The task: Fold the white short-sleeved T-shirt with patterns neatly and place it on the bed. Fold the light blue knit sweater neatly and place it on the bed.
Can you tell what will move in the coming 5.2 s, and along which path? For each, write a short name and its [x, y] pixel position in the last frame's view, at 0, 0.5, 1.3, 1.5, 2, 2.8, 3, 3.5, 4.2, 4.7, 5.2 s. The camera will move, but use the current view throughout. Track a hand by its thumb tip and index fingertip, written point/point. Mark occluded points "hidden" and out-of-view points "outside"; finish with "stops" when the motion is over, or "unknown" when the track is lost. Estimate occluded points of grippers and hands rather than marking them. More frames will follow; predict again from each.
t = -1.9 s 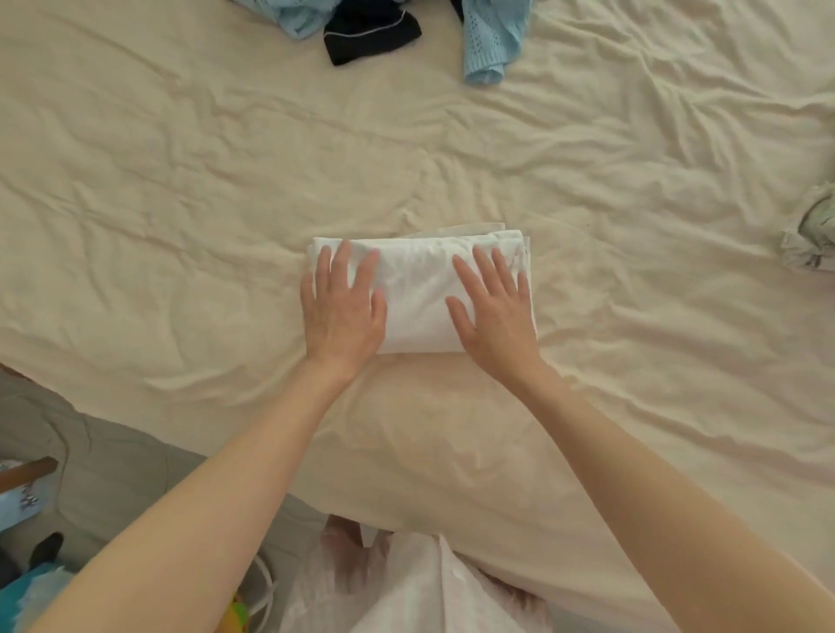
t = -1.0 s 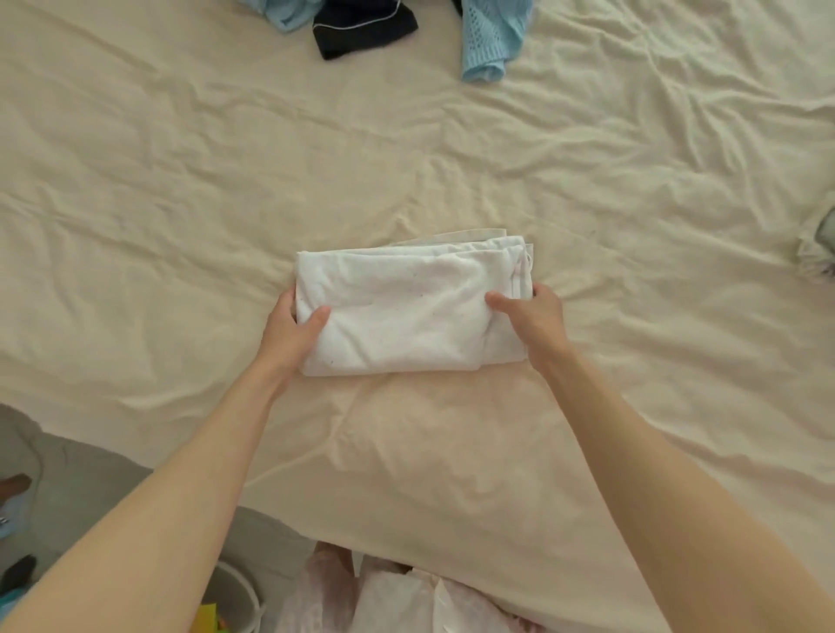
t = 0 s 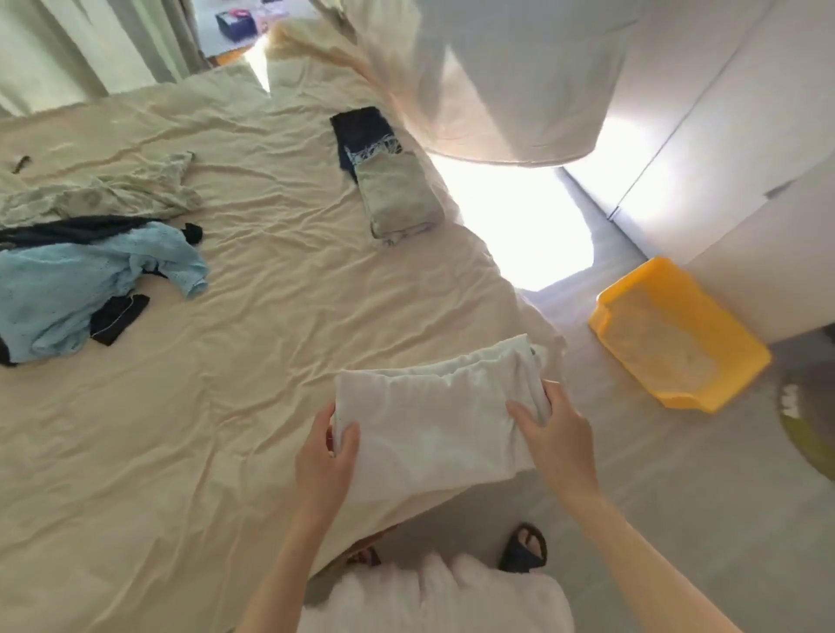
folded white T-shirt: [438, 424] [726, 385] [621, 158] [575, 136] [468, 83] [365, 112] [366, 119] [364, 135] stops
left hand: [354, 423]/[346, 399] [640, 366]/[624, 341] [590, 163]/[556, 176] [554, 152]/[529, 167] [471, 117]/[458, 119] [374, 138]/[362, 145] [379, 143]/[364, 150] [376, 144]/[357, 155] [454, 104]/[443, 126] [645, 181]/[644, 219] [740, 336]/[729, 380]
right hand: [508, 399]/[524, 393] [801, 370]/[815, 367] [649, 117]/[650, 115] [588, 91]/[585, 89] [459, 38]/[453, 36] [353, 85]/[353, 83] [351, 94]/[349, 96] [360, 123]/[344, 130] [436, 90]/[412, 106] [611, 172]/[587, 201] [703, 321]/[661, 367]

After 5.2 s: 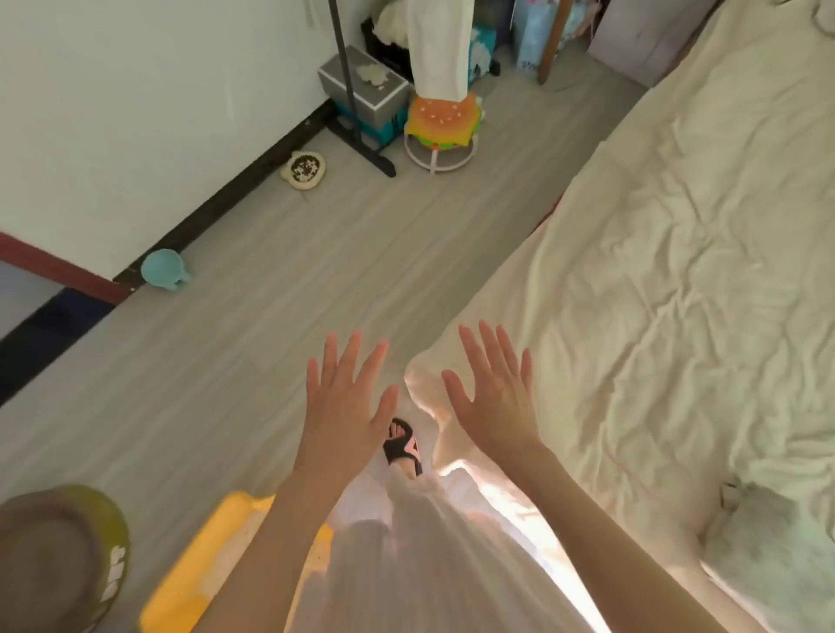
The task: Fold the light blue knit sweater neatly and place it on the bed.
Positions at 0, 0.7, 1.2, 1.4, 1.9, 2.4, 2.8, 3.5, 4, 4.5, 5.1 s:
left hand: [393, 383]/[382, 346] [421, 77]/[434, 58] [638, 90]/[660, 85] [718, 94]/[745, 90] [799, 166]/[830, 165] [790, 211]/[810, 208] [784, 215]/[793, 213] outside outside outside outside
right hand: [450, 370]/[463, 321] [469, 100]/[500, 96] [679, 141]/[718, 142] [758, 122]/[781, 150] outside outside outside outside outside outside outside

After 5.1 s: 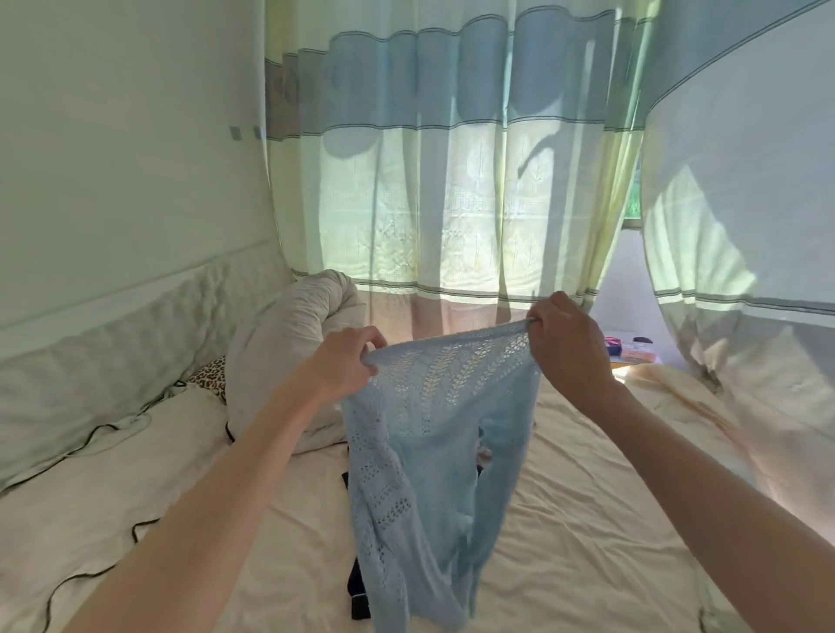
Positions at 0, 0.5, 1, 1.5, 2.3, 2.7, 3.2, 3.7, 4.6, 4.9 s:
light blue knit sweater: [437, 463] [447, 476] [431, 476] [441, 571] hidden hidden outside outside outside outside
left hand: [374, 364]/[384, 348] [291, 341]/[305, 335] [311, 341]/[312, 348] [301, 500]/[321, 470] outside outside [286, 623]/[276, 626] outside/[333, 607] outside outside
right hand: [542, 312]/[535, 321] [531, 331]/[527, 333] [565, 316]/[562, 324] [598, 495]/[587, 473] outside outside [510, 617]/outside outside/[488, 615] outside outside

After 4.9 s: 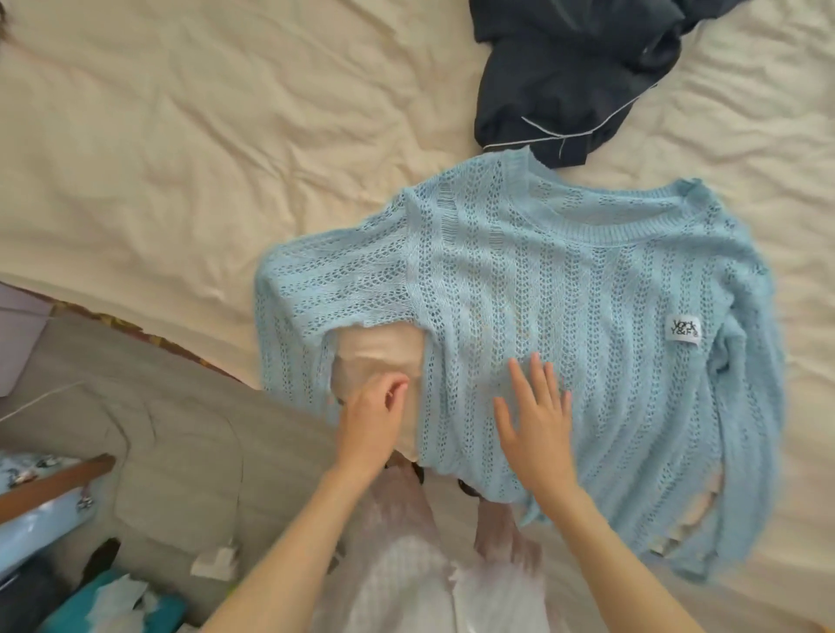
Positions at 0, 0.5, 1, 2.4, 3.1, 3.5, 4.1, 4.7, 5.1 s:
light blue knit sweater: [555, 339] [592, 385] [584, 408] [590, 375] outside outside [789, 439] outside [790, 462]
left hand: [403, 382]/[408, 375] [412, 419]/[413, 424] [411, 471]/[406, 468] [634, 500]/[651, 451] outside outside outside outside [543, 468]/[532, 455]
right hand: [496, 395]/[510, 360] [661, 505]/[685, 494] [678, 515]/[674, 524] [762, 517]/[752, 514] outside outside outside outside [803, 465]/[795, 480]

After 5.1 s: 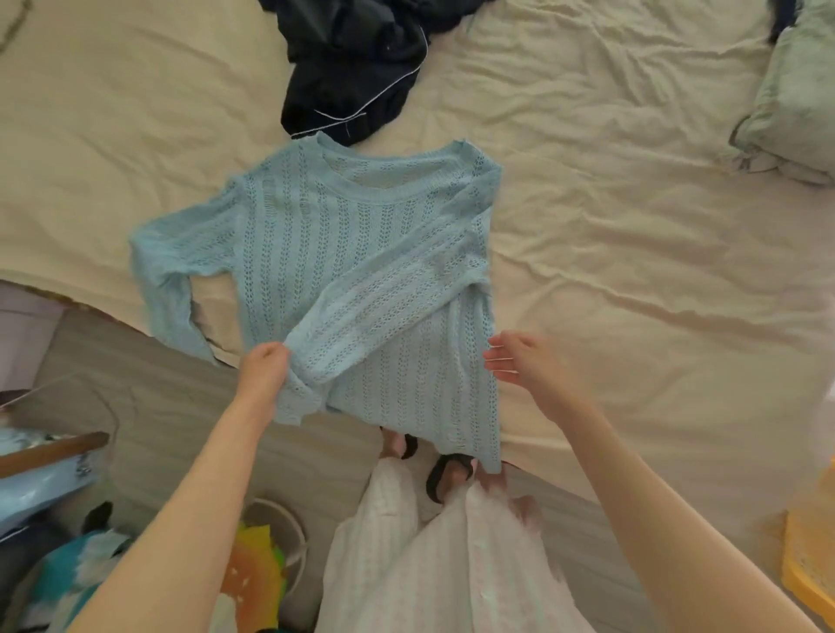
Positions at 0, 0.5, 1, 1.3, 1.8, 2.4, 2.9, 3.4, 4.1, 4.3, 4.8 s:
light blue knit sweater: [365, 294] [359, 285] [383, 263] [396, 266] [398, 272] [385, 256] [364, 271] [348, 293] [346, 282] [351, 280] [294, 275]
left hand: [292, 348]/[296, 345] [397, 236]/[400, 220] [492, 187]/[478, 189] [509, 181]/[501, 184] [504, 186]/[502, 189] [385, 281]/[373, 268] [349, 298]/[347, 294] [297, 333]/[294, 335] [165, 322]/[164, 310] [154, 307]/[132, 290] [98, 308]/[103, 310]
right hand: [499, 335]/[487, 345] [479, 280]/[474, 296] [491, 283]/[491, 276] [521, 288]/[518, 280] [532, 282]/[532, 287] [472, 308]/[467, 315] [362, 339]/[359, 342] [344, 344]/[338, 353] [295, 350]/[321, 321] [249, 322]/[254, 285] [183, 317]/[189, 315]

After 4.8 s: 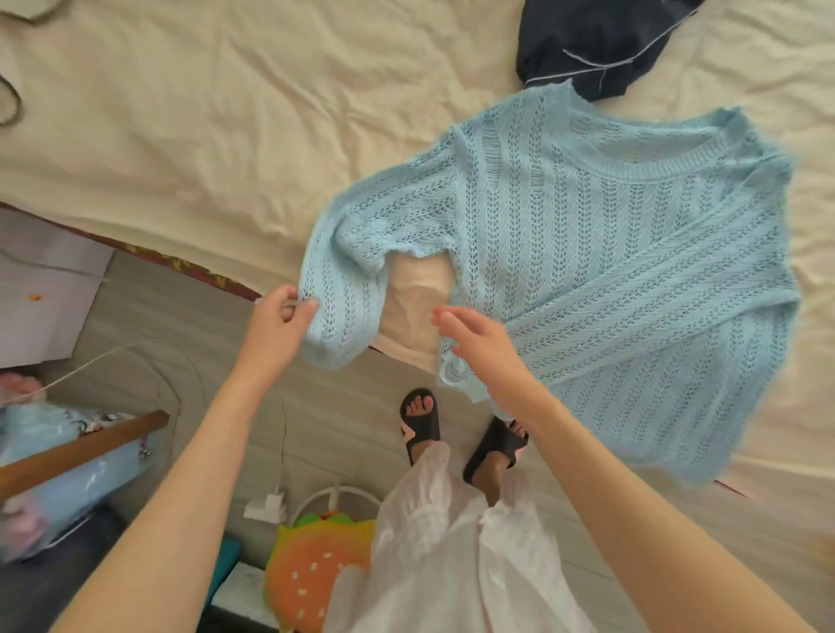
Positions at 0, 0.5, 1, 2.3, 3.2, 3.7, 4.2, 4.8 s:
light blue knit sweater: [607, 274] [617, 277] [620, 283] [625, 280] [618, 280] [608, 267] [596, 272] [612, 270]
left hand: [316, 296]/[320, 299] [499, 406]/[500, 355] [716, 473]/[722, 435] [628, 373]/[632, 383] [497, 282]/[492, 284] [492, 254]/[491, 251] [443, 242]/[434, 250] [455, 357]/[443, 356]
right hand: [441, 316]/[429, 311] [497, 319]/[489, 324] [722, 323]/[719, 313] [764, 437]/[750, 444] [598, 196]/[582, 195] [522, 154]/[529, 168] [492, 123]/[492, 119] [604, 352]/[587, 330]

